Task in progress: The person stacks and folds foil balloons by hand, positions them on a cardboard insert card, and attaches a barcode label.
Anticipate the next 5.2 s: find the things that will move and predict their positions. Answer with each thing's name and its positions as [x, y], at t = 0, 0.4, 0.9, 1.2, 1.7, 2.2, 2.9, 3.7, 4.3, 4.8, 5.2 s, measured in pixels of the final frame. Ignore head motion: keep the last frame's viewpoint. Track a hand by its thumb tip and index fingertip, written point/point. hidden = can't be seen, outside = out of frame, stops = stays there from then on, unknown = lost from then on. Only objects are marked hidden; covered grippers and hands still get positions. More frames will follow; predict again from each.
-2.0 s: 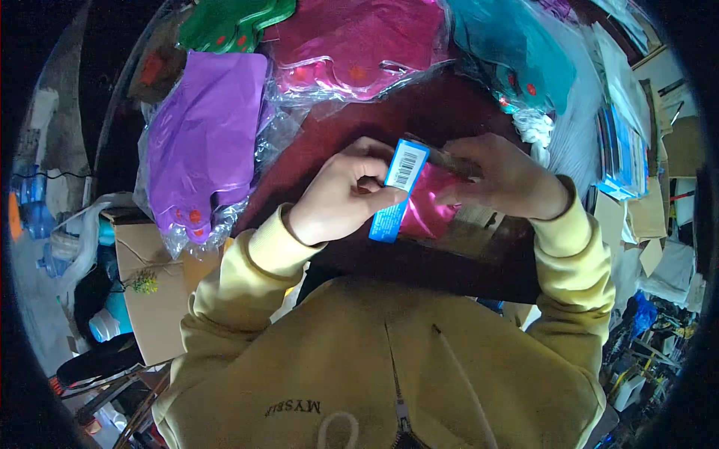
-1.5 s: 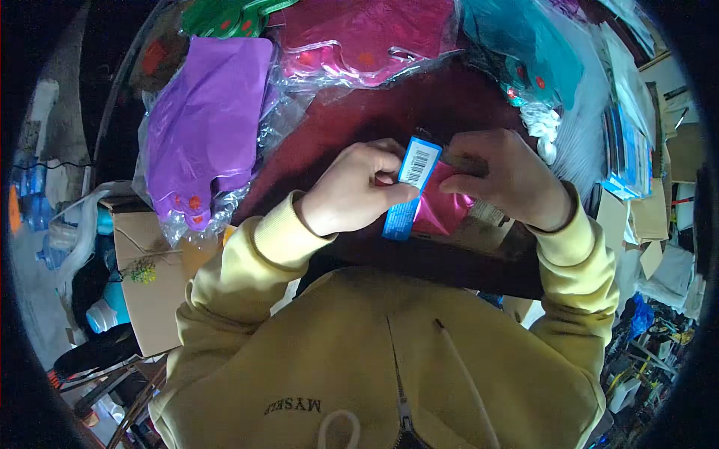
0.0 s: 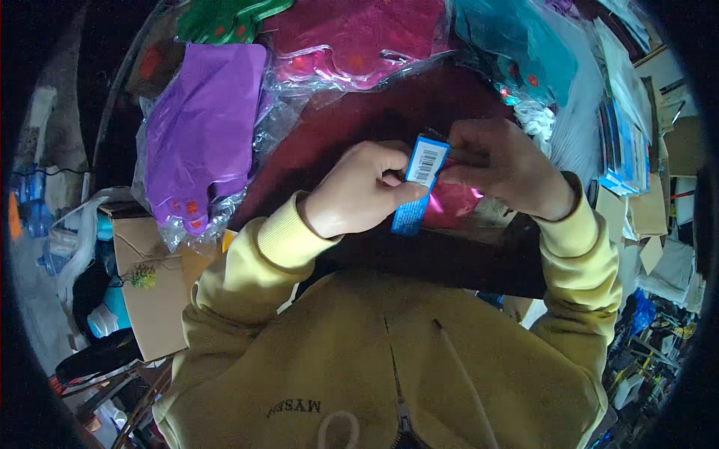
clear packet with pink foil balloon and blue barcode card: [457, 200] [464, 196] [464, 182] [461, 179] [457, 197] [456, 200] [454, 203] [457, 197] [457, 188] stops
left hand: [421, 192]/[412, 186] [424, 190]/[417, 183] [424, 170]/[419, 169] [417, 176]/[415, 173] [408, 205]/[417, 192] [412, 199]/[415, 187] [419, 207]/[421, 191] [405, 221]/[419, 198] [399, 235]/[409, 211] [391, 216]/[384, 196] [405, 206]/[408, 197]
right hand: [447, 176]/[456, 166] [449, 167]/[444, 151] [444, 145]/[449, 141] [443, 136]/[442, 130] [435, 150]/[432, 146] [431, 156]/[430, 153] [428, 165]/[428, 162] [433, 155]/[433, 154] [437, 150]/[438, 147] stops

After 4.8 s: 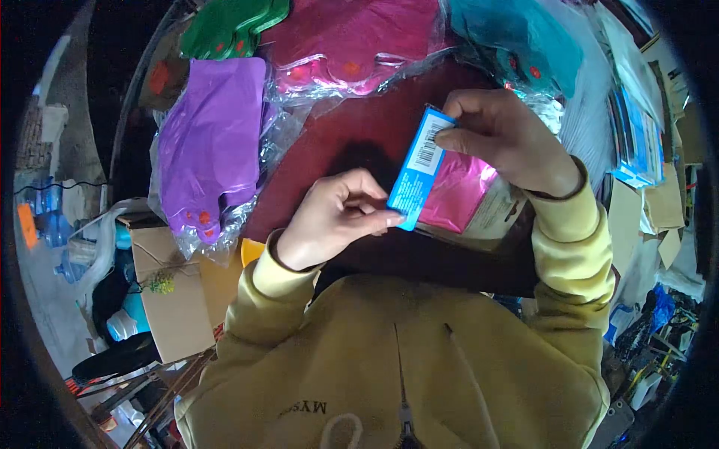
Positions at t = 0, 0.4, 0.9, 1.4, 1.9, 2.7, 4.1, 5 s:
clear packet with pink foil balloon and blue barcode card: [462, 189] [458, 192] [448, 203] [453, 198] [454, 204] [453, 203] stops
left hand: [394, 221]/[387, 200] [407, 210]/[410, 200] [412, 200]/[417, 184] [410, 206]/[416, 192] [400, 220]/[405, 196] [413, 171]/[409, 179] stops
right hand: [439, 148]/[442, 143] [437, 152]/[440, 147] [432, 178]/[431, 161] [431, 161]/[425, 154] [430, 175]/[426, 167] [431, 177]/[432, 165] [451, 160]/[427, 142] [440, 163]/[438, 143]

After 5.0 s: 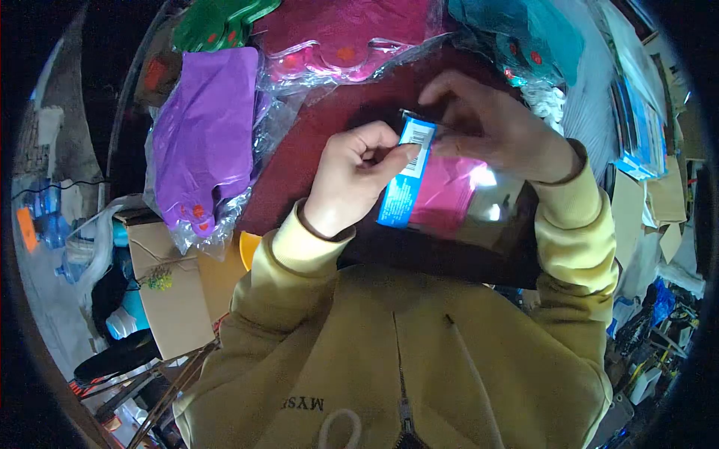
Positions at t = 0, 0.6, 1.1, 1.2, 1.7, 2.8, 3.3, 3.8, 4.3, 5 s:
clear packet with pink foil balloon and blue barcode card: [448, 186] [452, 186] [451, 188] [451, 188] [454, 191] [429, 221] [452, 207] [456, 205] [464, 204] [459, 211]
left hand: [413, 154]/[405, 162] [409, 139]/[410, 128] [401, 145]/[406, 136] [401, 145]/[406, 135] [410, 149]/[405, 117] [405, 168]/[412, 169] [418, 176]/[418, 177] [418, 174]/[419, 171] [413, 220]/[420, 205] [398, 183]/[401, 182]
right hand: [438, 149]/[436, 129] [433, 151]/[439, 145] [433, 153]/[435, 146] [434, 156]/[433, 148] [435, 155]/[435, 145] [440, 184]/[409, 164] [442, 152]/[442, 124] [434, 162]/[432, 162] [439, 162]/[436, 161] [437, 168]/[440, 166]

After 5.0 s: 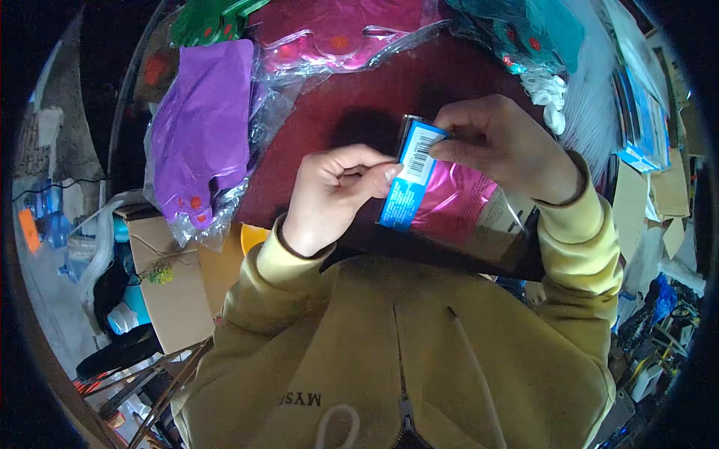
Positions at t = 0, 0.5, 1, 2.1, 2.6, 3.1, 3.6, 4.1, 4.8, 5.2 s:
clear packet with pink foil balloon and blue barcode card: [458, 200] [462, 200] [387, 162] [408, 127] [418, 161] stops
clear plastic straw: hidden hidden hidden hidden hidden hidden hidden [521, 173] [460, 250] [452, 250]
left hand: [395, 170]/[398, 170] [406, 197]/[399, 196] [376, 220]/[376, 219] [426, 187]/[450, 128] [424, 224]/[447, 164] [426, 223]/[448, 166] unknown
right hand: [435, 154]/[437, 153] [433, 159]/[435, 155] [447, 116]/[435, 91] [456, 260]/[430, 237] [589, 109]/[574, 94] [585, 102]/[573, 90] [585, 100]/[572, 87] [521, 232]/[520, 199] [462, 327]/[458, 298] [455, 330]/[452, 300]

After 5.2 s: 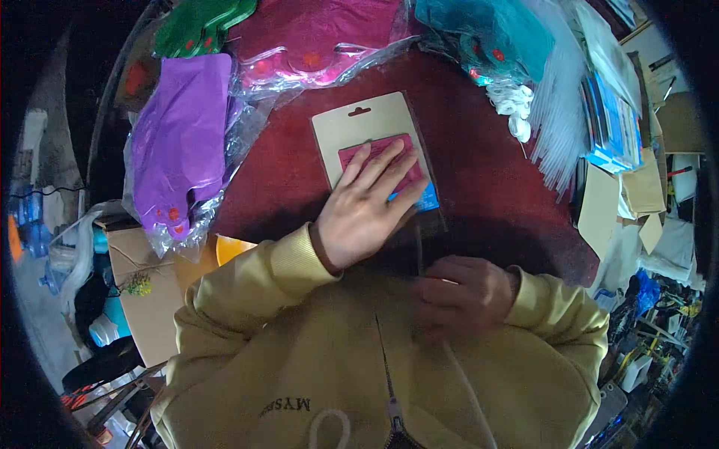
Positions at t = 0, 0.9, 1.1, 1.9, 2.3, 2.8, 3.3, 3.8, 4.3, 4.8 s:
clear packet with pink foil balloon and blue barcode card: [376, 162] [371, 156] [370, 154] [361, 151] [354, 145] [350, 149] [353, 145] [351, 144] [350, 141] [356, 138]
left hand: [403, 212]/[421, 183] [403, 208]/[416, 166] [404, 210]/[419, 165] [396, 204]/[413, 152] [419, 210]/[417, 200] [414, 214]/[416, 201] [415, 215]/[407, 205] [413, 212]/[405, 199] [402, 218]/[396, 205] [407, 206]/[400, 200]
right hand: [427, 332]/[422, 304] [436, 204]/[436, 177] [438, 201]/[432, 177] [417, 180]/[423, 170] [407, 174]/[412, 166] [404, 174]/[411, 163] stops

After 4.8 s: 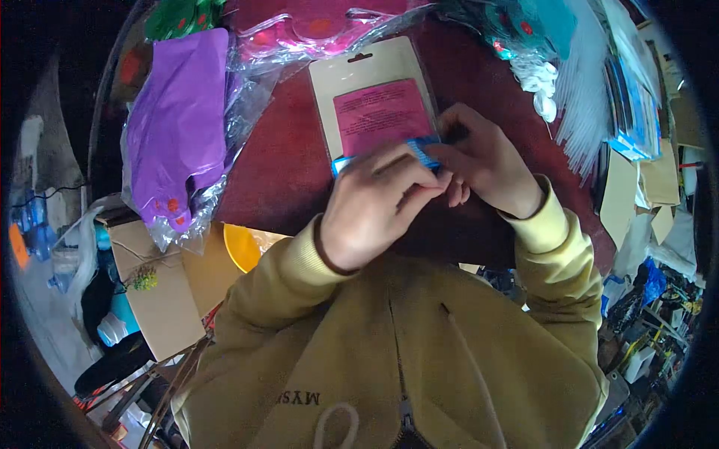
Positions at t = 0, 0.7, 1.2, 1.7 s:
left hand: [431, 189]/[424, 183] [435, 192]/[435, 179] [207, 309]/[196, 300] [255, 243]/[257, 236]

